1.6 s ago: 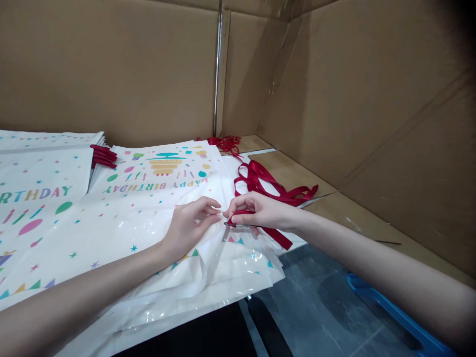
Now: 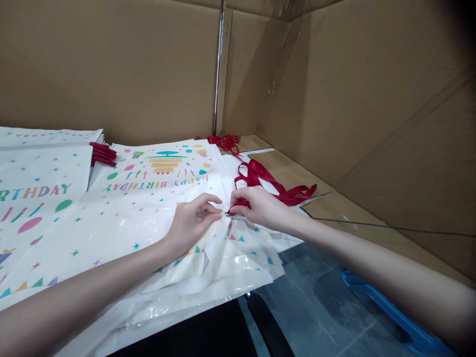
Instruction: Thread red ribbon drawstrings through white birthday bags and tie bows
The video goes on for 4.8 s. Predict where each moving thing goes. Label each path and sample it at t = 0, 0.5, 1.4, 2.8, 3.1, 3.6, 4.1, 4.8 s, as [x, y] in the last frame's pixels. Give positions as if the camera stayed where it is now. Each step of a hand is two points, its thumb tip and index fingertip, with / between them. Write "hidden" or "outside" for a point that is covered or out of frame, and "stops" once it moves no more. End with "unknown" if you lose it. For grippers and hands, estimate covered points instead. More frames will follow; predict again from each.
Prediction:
red ribbon: [242, 203] [238, 209] [243, 221] [236, 220] [236, 222] [238, 222] [248, 219] [236, 226]
thin wire threading rod: [350, 223] [358, 230] [341, 243] [320, 226] [314, 231] [276, 230] [273, 227] [246, 229]
left hand: [221, 215]/[220, 205] [222, 222]/[227, 221] [223, 230]/[234, 218] [234, 239]/[230, 205] [236, 247]/[230, 205] [238, 249]/[232, 207] stops
right hand: [232, 209]/[234, 213] [230, 215]/[231, 215] [250, 230]/[263, 229] [240, 213]/[252, 222] [239, 219]/[249, 223] [233, 218]/[244, 224] [262, 220]/[275, 226] [239, 230]/[254, 234]

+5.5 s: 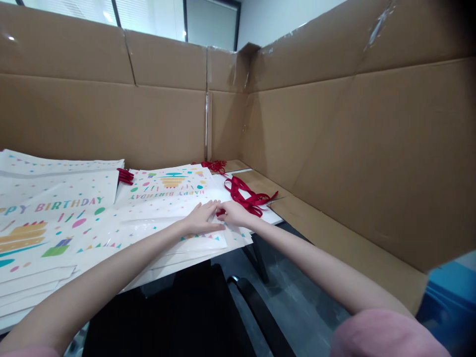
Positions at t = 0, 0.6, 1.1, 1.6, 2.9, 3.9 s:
red ribbon: [222, 212] [243, 211] [245, 211] [247, 209] [239, 207] [237, 201]
left hand: [226, 226]/[223, 207] [49, 338]/[52, 347] [26, 330]/[13, 343] [21, 318]/[24, 332] [131, 266]/[144, 241] [106, 229]/[106, 233]
right hand: [221, 218]/[218, 217] [243, 215]/[245, 215] [251, 216]/[255, 216] [252, 213]/[261, 214] [246, 208]/[243, 208] [248, 196]/[242, 192]

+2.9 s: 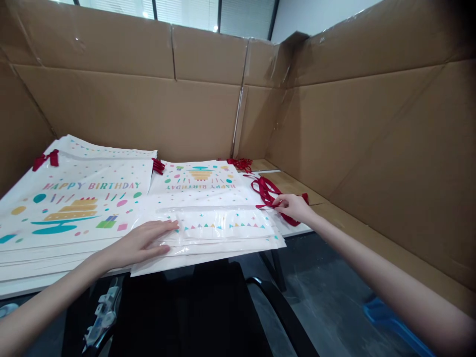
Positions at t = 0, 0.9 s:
left hand: [169, 248]/[178, 227] [146, 212]/[143, 215]
right hand: [277, 208]/[274, 208] [280, 197]/[273, 191]

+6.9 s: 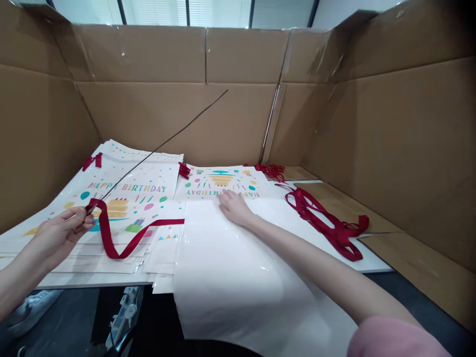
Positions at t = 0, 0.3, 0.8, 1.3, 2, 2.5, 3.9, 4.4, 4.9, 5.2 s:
white birthday bag: [249, 268] [241, 258] [252, 266] stops
red ribbon: hidden [139, 256] [189, 197] [163, 227] [146, 241] [137, 234] [161, 225] [165, 222] stops
thin wire threading rod: hidden [237, 144] [297, 141] [228, 125] [199, 117] [228, 134] [154, 159] [99, 164] [83, 185] [86, 203]
right hand: [222, 205]/[218, 197] [211, 210]/[208, 206] [188, 204]/[187, 210] [199, 214]/[196, 220] [195, 213]/[202, 221] [195, 205]/[201, 210] [172, 220]/[179, 224] [177, 218]/[177, 207] [177, 214]/[177, 214] [175, 213]/[177, 216]

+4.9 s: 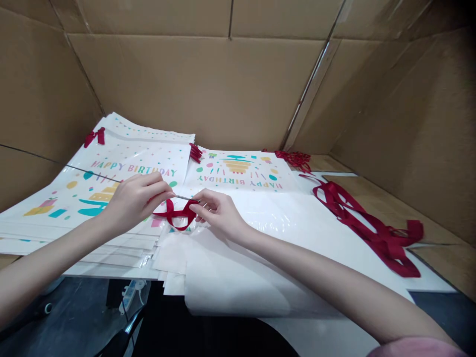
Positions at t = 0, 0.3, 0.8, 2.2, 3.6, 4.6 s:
white birthday bag: [271, 268] [271, 268] [271, 268] [274, 254] [272, 251] [270, 252]
red ribbon: [177, 218] [177, 217] [176, 216] [175, 230] [176, 225] [182, 227]
thin wire threading rod: [71, 166] [77, 190] [95, 183] [139, 192] [145, 195] [148, 200]
left hand: [172, 193]/[168, 198] [176, 194]/[172, 203] [191, 199]/[182, 207] [198, 213]/[186, 220] [197, 207]/[186, 216] [196, 210]/[190, 222]
right hand: [191, 207]/[191, 206] [188, 205]/[190, 209] [198, 211]/[199, 212] [207, 214]/[208, 223] [207, 210]/[207, 217] [206, 208]/[205, 210]

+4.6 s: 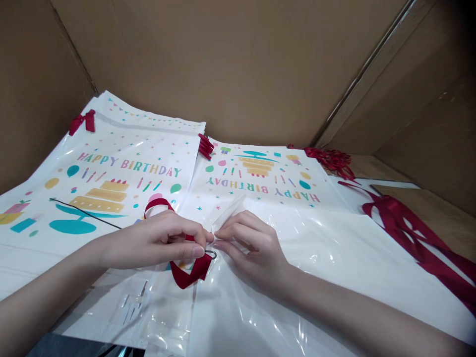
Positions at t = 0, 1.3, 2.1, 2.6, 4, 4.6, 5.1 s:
red ribbon: [181, 278] [181, 281] [182, 282] [182, 285] [171, 279] [165, 269] [165, 267]
thin wire threading rod: [128, 231] [136, 231] [137, 231] [139, 233] [134, 225] [126, 219] [122, 218]
left hand: [205, 251]/[194, 263] [208, 257]/[204, 268] [205, 260]/[196, 272] [207, 264]/[194, 274] [203, 249]/[201, 259] [195, 238]/[197, 245] [197, 236]/[195, 242]
right hand: [219, 238]/[217, 241] [233, 238]/[223, 252] [222, 237]/[215, 238] [234, 238]/[226, 249] [224, 232]/[213, 226] [216, 226]/[202, 210] [214, 230]/[207, 229]

